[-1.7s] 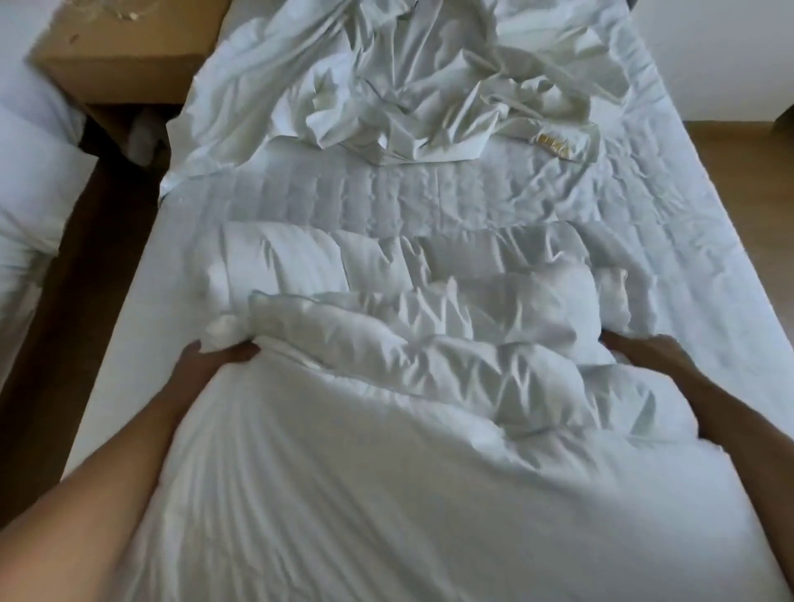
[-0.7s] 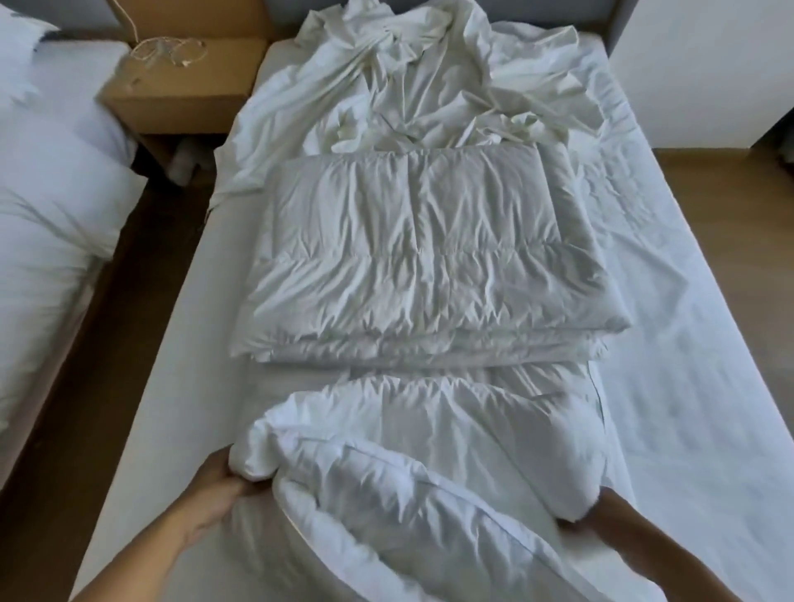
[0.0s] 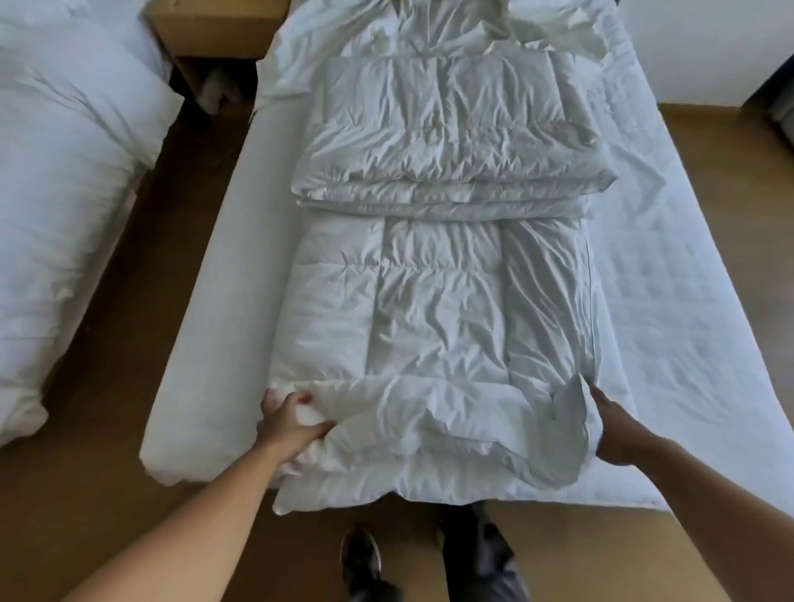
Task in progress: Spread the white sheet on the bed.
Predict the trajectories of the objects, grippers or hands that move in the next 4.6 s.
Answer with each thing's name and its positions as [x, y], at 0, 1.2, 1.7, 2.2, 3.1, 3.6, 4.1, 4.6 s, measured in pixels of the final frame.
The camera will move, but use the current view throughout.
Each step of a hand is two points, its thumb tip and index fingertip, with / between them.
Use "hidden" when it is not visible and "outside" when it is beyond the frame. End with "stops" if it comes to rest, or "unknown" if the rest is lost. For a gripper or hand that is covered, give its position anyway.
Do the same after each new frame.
white quilted duvet: [440, 285] [455, 177] [458, 57] [447, 144] [387, 218] [355, 274] [357, 310] [365, 309]
left hand: [337, 424]/[309, 401] [356, 184]/[366, 212] [445, 80]/[416, 62] [466, 241]/[456, 213] [245, 283]/[226, 302] [217, 362]/[200, 348] [216, 396]/[207, 402] [331, 394]/[325, 340]
right hand: [576, 439]/[573, 387] [514, 166]/[485, 186] [492, 33]/[523, 9] [534, 241]/[554, 233] [281, 337]/[299, 315] [282, 359]/[304, 336] [278, 391]/[281, 373] [447, 340]/[478, 298]

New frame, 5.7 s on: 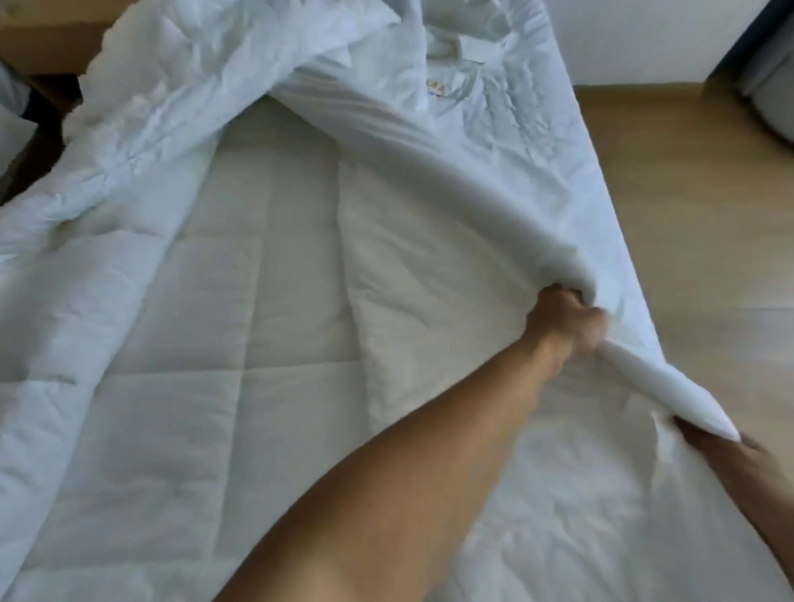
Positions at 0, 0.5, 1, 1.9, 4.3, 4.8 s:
white quilted duvet: [323, 310] [453, 380] [458, 386] [183, 430] [175, 172] [150, 31]
left hand: [602, 322]/[592, 335] [581, 462]/[513, 426] [652, 522]/[604, 490] [12, 547]/[39, 521] [89, 214]/[113, 209] outside/[137, 5]
right hand: [623, 438]/[664, 442] [680, 436]/[698, 429] [752, 444]/outside [289, 563]/[389, 506] unknown

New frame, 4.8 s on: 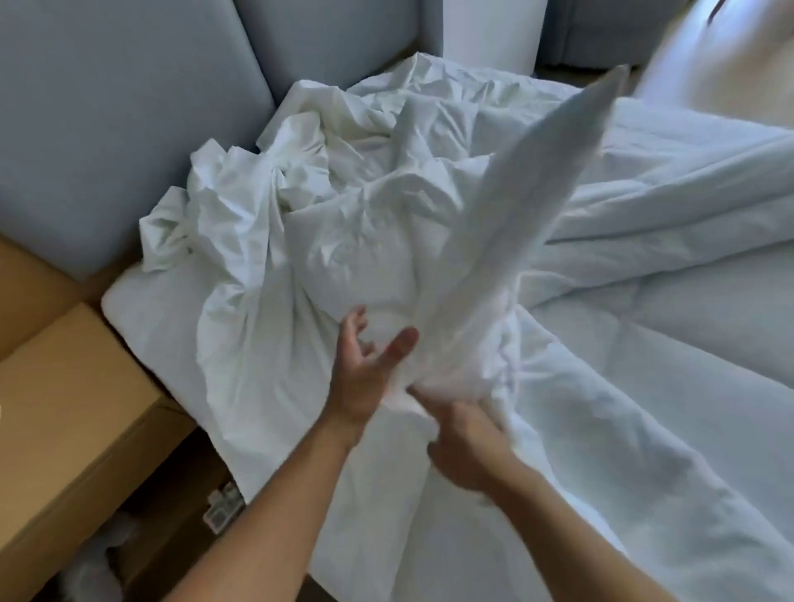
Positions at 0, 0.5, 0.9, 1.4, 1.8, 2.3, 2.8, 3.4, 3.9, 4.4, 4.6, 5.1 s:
white quilted duvet: [558, 335] [305, 209] [445, 223] [532, 139] [570, 70] [569, 79] [558, 207] [378, 78] [515, 181] [582, 319] [558, 308] [615, 173]
crumpled white sheet: [254, 236] [254, 236] [254, 236] [254, 236] [254, 236] [254, 236] [254, 236] [254, 236] [254, 236] [298, 304] [285, 299] [265, 260]
left hand: [412, 346]/[381, 339] [290, 438]/[257, 462] [399, 270]/[395, 259] [471, 244]/[435, 249] [478, 236]/[423, 240] [474, 253]/[419, 248] [465, 245]/[434, 233] [292, 338]/[299, 325] [371, 431]/[365, 423] [393, 500]/[393, 510] [364, 508]/[353, 523] outside
right hand: [444, 448]/[417, 399] [396, 288]/[406, 286] [464, 264]/[515, 328] outside [544, 182]/[561, 151] [518, 171]/[549, 146] [435, 267]/[478, 280] [594, 308]/[605, 328] [615, 376]/[623, 384] [527, 420]/[566, 395] [496, 495]/[515, 461] [251, 406]/[249, 431]

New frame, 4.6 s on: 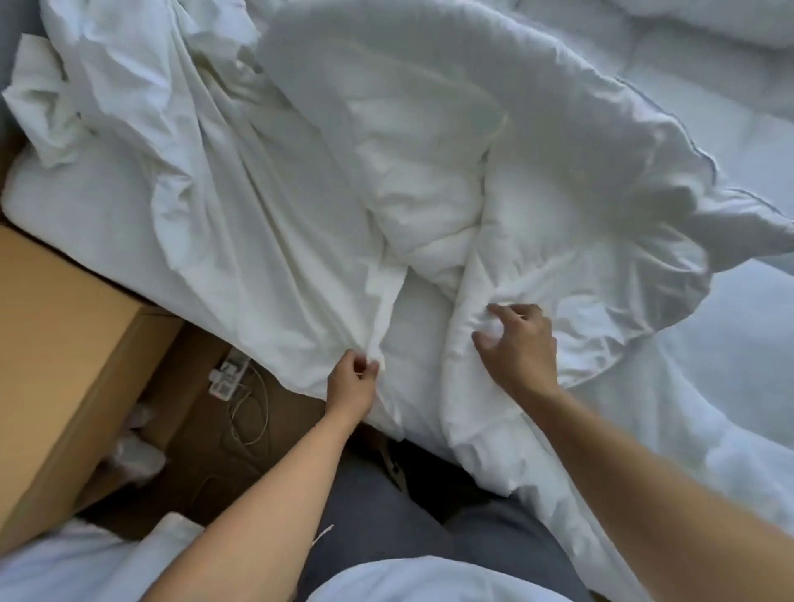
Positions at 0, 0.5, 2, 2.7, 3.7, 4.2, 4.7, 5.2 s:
crumpled white sheet: [236, 186] [183, 124] outside outside outside outside outside outside
left hand: [372, 363]/[366, 374] [262, 459]/[261, 462] [163, 175]/[175, 162] outside/[146, 3] outside outside outside outside
right hand: [477, 338]/[489, 313] [280, 309]/[278, 328] [95, 210]/[176, 197] [166, 80]/[141, 83] outside outside outside outside

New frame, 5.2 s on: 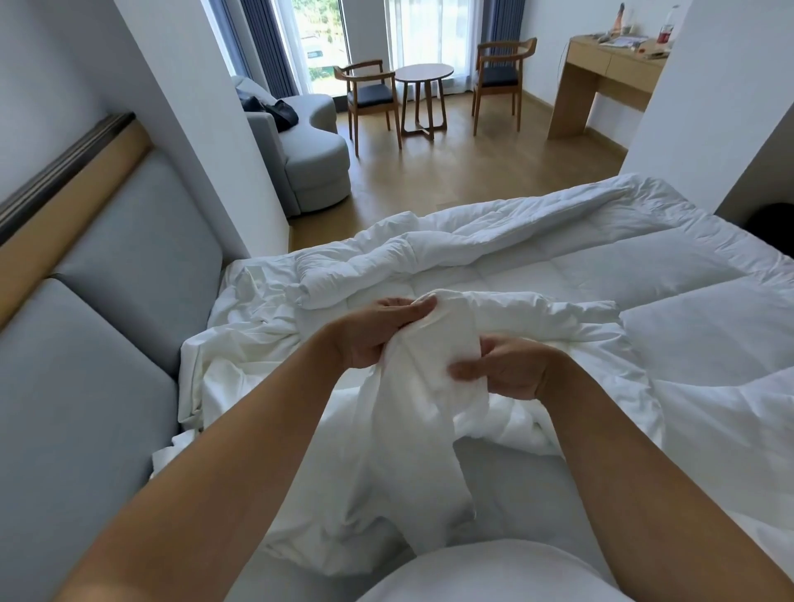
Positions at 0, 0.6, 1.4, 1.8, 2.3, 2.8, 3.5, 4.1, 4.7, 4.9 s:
crumpled white sheet: [360, 428] [361, 432] [375, 415] [373, 412] [372, 410] [373, 397] [357, 401] [358, 414] stops
left hand: [433, 301]/[445, 323] [443, 303]/[449, 315] [440, 326]/[443, 322] [428, 392]/[448, 368] [437, 323]/[440, 328] [424, 314]/[431, 323] [400, 335]/[409, 337] [389, 367]/[401, 363] [394, 390]/[406, 381] [403, 345]/[408, 349]
right hand: [445, 370]/[431, 365] [444, 364]/[430, 354] [458, 363]/[426, 360] [442, 325]/[441, 338] [440, 377]/[425, 362] [435, 343]/[416, 347] [424, 403]/[401, 379] [409, 361]/[401, 362] [400, 345]/[398, 351] [395, 382]/[380, 371]

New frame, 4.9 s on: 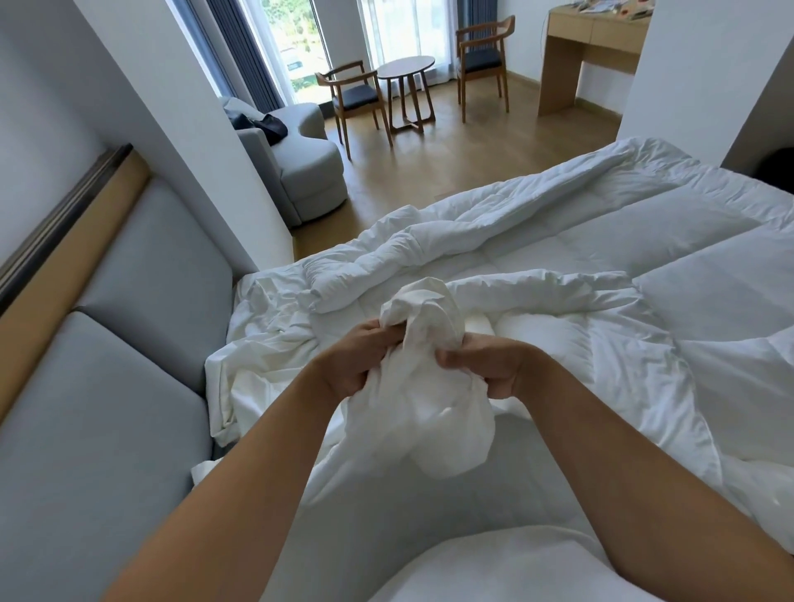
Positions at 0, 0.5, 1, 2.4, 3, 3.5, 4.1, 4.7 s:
crumpled white sheet: [385, 397] [397, 389] [382, 402] [391, 414] [395, 403] [383, 404] [391, 403] [383, 406]
left hand: [424, 329]/[429, 333] [415, 363]/[427, 360] [403, 377]/[417, 364] [414, 398]/[429, 382] [415, 350]/[419, 350] [394, 337]/[402, 339] [394, 324]/[404, 326] [401, 317]/[412, 315]
right hand: [421, 365]/[404, 358] [432, 333]/[422, 332] [415, 371]/[398, 352] [433, 362]/[420, 354] [433, 370]/[420, 351] [418, 389]/[401, 375] [409, 375]/[400, 362] [419, 344]/[409, 346]

